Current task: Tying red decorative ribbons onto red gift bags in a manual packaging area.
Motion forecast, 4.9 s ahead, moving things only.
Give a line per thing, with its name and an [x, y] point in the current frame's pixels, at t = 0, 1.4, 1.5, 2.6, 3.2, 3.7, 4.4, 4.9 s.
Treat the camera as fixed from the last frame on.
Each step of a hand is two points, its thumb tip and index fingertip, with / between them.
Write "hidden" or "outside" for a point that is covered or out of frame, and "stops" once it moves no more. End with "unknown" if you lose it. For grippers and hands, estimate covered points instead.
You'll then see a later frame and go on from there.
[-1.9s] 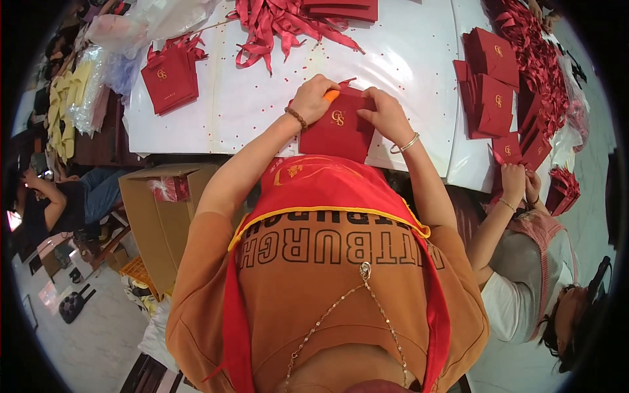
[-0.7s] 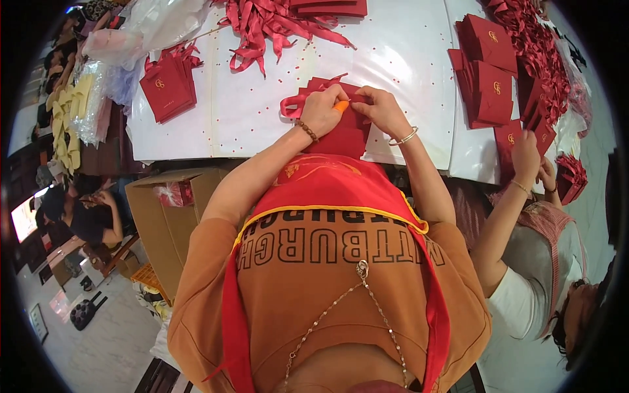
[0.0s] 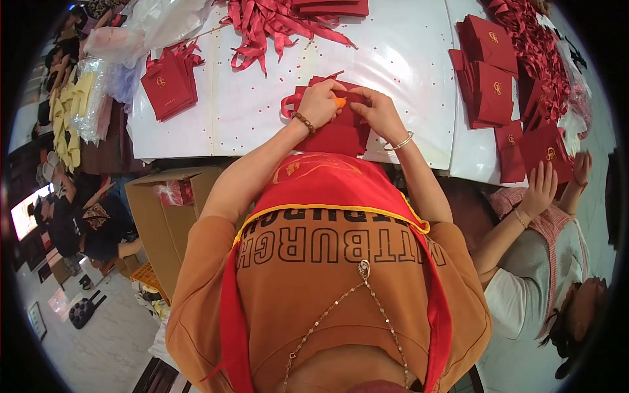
red gift bag with gold logo: [334, 130] [325, 127] [325, 127] [320, 126] [304, 108] [341, 112] [341, 131] [339, 132]
red satin ribbon: [288, 106] [288, 119] [288, 119] [309, 112] [330, 55] [312, 74] [327, 71] [327, 74]
red satin ribbon: hidden hidden hidden hidden hidden [275, 45] [278, 82] [275, 81]
left hand: [342, 100]/[343, 92] [332, 101]/[330, 104] [332, 100]/[330, 104] [335, 61]/[337, 67] [291, 69]/[300, 68] [276, 79]/[277, 68] [311, 124]/[312, 117] [324, 98]/[325, 94]
right hand: [352, 105]/[350, 95] [341, 111]/[341, 104] [341, 111]/[340, 104] [335, 122]/[338, 101] [338, 106]/[345, 84] [367, 91]/[369, 90] [333, 105]/[342, 91] [337, 107]/[335, 93]

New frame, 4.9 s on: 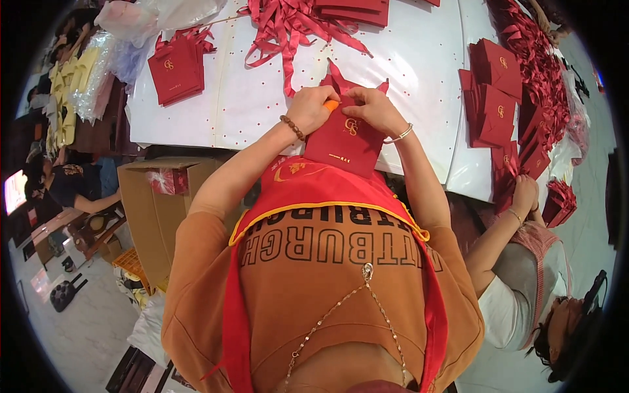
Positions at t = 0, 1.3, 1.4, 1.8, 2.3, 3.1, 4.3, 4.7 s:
red gift bag with gold logo: [345, 137] [342, 137] [340, 136] [337, 136] [339, 137] [316, 139] [321, 132] [317, 131]
red satin ribbon: [340, 79] [336, 82] [335, 80] [366, 90] [376, 89] [354, 86] [352, 83] [350, 82]
red satin ribbon: [289, 79] [288, 72] [287, 73] [298, 99] [294, 96] [314, 77] stops
left hand: [334, 102]/[336, 98] [332, 100]/[327, 94] [327, 96]/[322, 93] [332, 85]/[331, 91] [292, 62]/[279, 66] [318, 97]/[320, 94] [332, 111]/[323, 113] [330, 104]/[325, 108]
right hand: [346, 112]/[345, 98] [345, 114]/[348, 105] [342, 114]/[345, 106] [338, 114]/[337, 106] [338, 112]/[343, 104] [324, 118]/[330, 104] [342, 110]/[345, 98] [341, 111]/[344, 100]

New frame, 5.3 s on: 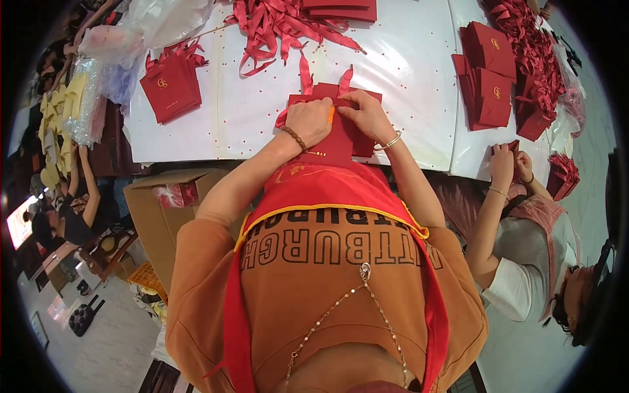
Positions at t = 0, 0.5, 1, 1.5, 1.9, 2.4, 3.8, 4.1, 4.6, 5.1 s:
red satin ribbon: [345, 82] [344, 83] [345, 83] [345, 82] [346, 83] [345, 85] [344, 90] [342, 91] [341, 90] [327, 65]
red satin ribbon: [291, 108] [291, 111] [292, 112] [293, 111] [287, 117] [300, 87] [309, 131] [309, 135] [308, 137] [306, 51]
left hand: [328, 112]/[323, 109] [333, 114]/[326, 115] [330, 110]/[328, 110] [332, 109]/[327, 111] [333, 112]/[328, 110] [336, 103]/[328, 94] [331, 75]/[329, 83] [316, 64]/[308, 77] [334, 86]/[323, 96] [291, 31]/[304, 40]
right hand: [341, 110]/[341, 98] [339, 107]/[341, 100] [342, 109]/[342, 100] [343, 113]/[342, 100] [344, 113]/[344, 101] [343, 115]/[343, 100] [341, 114]/[344, 101] [342, 117]/[344, 102] [341, 116]/[343, 101] [340, 114]/[347, 86]

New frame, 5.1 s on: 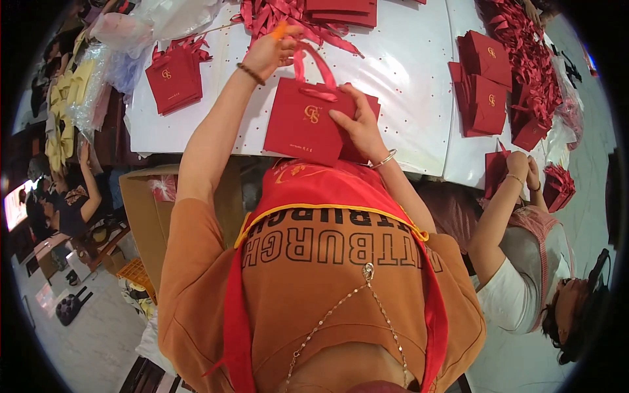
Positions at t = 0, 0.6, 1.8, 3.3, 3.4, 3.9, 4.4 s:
red gift bag with gold logo: [308, 122] [288, 97] [182, 81] [175, 76] stops
red gift bag with gold logo: [351, 124] [351, 124] [351, 124] [335, 126] stops
red satin ribbon: [322, 67] [317, 37] [196, 41] hidden hidden hidden hidden
red satin ribbon: [303, 51] [316, 63] [177, 49] [181, 44] stops
red satin ribbon: hidden hidden [258, 64] [272, 87] stops
left hand: [290, 33]/[302, 42] [284, 77]/[318, 73] [168, 78]/[161, 76] [312, 112]/[315, 109] [315, 114]/[315, 110] [313, 106]/[316, 105] [319, 107]/[321, 106]
right hand: [333, 113]/[341, 87] [330, 94]/[336, 73] [352, 107]/[359, 93] [328, 108]/[332, 100] stops

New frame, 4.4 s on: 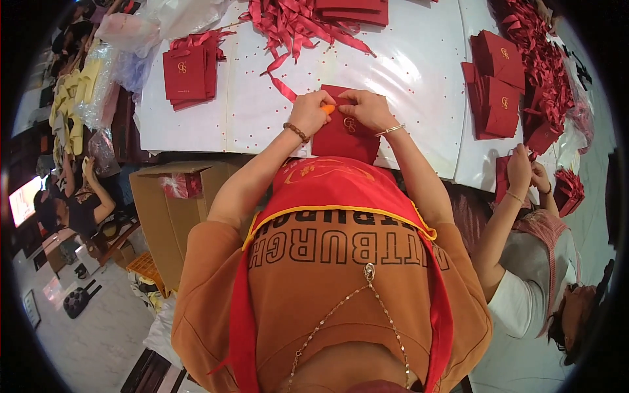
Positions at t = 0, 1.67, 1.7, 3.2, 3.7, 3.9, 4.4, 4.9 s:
red satin ribbon: [282, 86] [294, 112] [295, 111] [289, 110] [320, 115] [322, 115] [320, 115] [332, 90]
left hand: [331, 107]/[333, 105] [332, 110]/[328, 110] [332, 108]/[327, 107] [278, 75]/[278, 71] [338, 95]/[340, 92] [341, 98]/[343, 95] [341, 94]/[344, 91] [353, 107]/[353, 104]
right hand: [341, 109]/[342, 97] [332, 122]/[335, 116] [330, 123]/[334, 117] [329, 112]/[338, 103] [344, 116]/[349, 102] [365, 121]/[365, 105] [366, 117]/[372, 107] [361, 112]/[364, 106]

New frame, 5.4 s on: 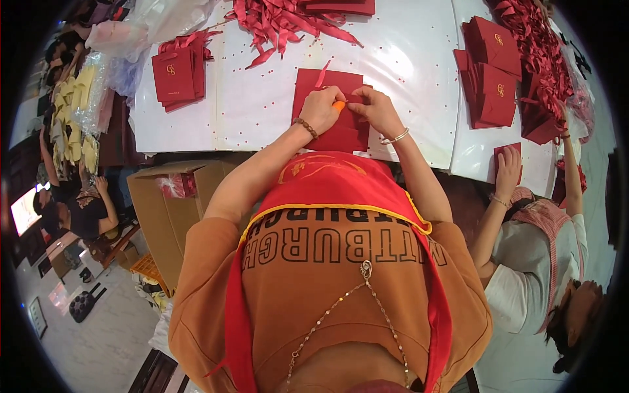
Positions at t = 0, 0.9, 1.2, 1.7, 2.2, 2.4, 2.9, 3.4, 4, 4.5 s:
red gift bag with gold logo: [336, 126] [331, 126] [331, 125] [331, 126] [329, 125] [326, 127] [325, 127] [322, 123] [339, 111] [334, 112]
red satin ribbon: [320, 84] [315, 85] [317, 85] [313, 88] [312, 93] [314, 122] [313, 126] [318, 72] [346, 58] [326, 58]
left hand: [340, 100]/[340, 97] [335, 101]/[338, 94] [337, 103]/[341, 95] [335, 103]/[339, 96] [339, 101]/[341, 96] [332, 90]/[326, 91] [332, 81]/[327, 83] [309, 50]/[312, 51] [320, 81]/[322, 80] [259, 79]/[257, 71]
right hand: [350, 105]/[353, 97] [348, 107]/[348, 101] [348, 106]/[345, 99] [346, 106]/[344, 102] [348, 111]/[349, 101] [343, 112]/[343, 102] [341, 115]/[343, 107] [344, 121]/[344, 112] [377, 78]/[377, 70] [336, 99]/[340, 84]

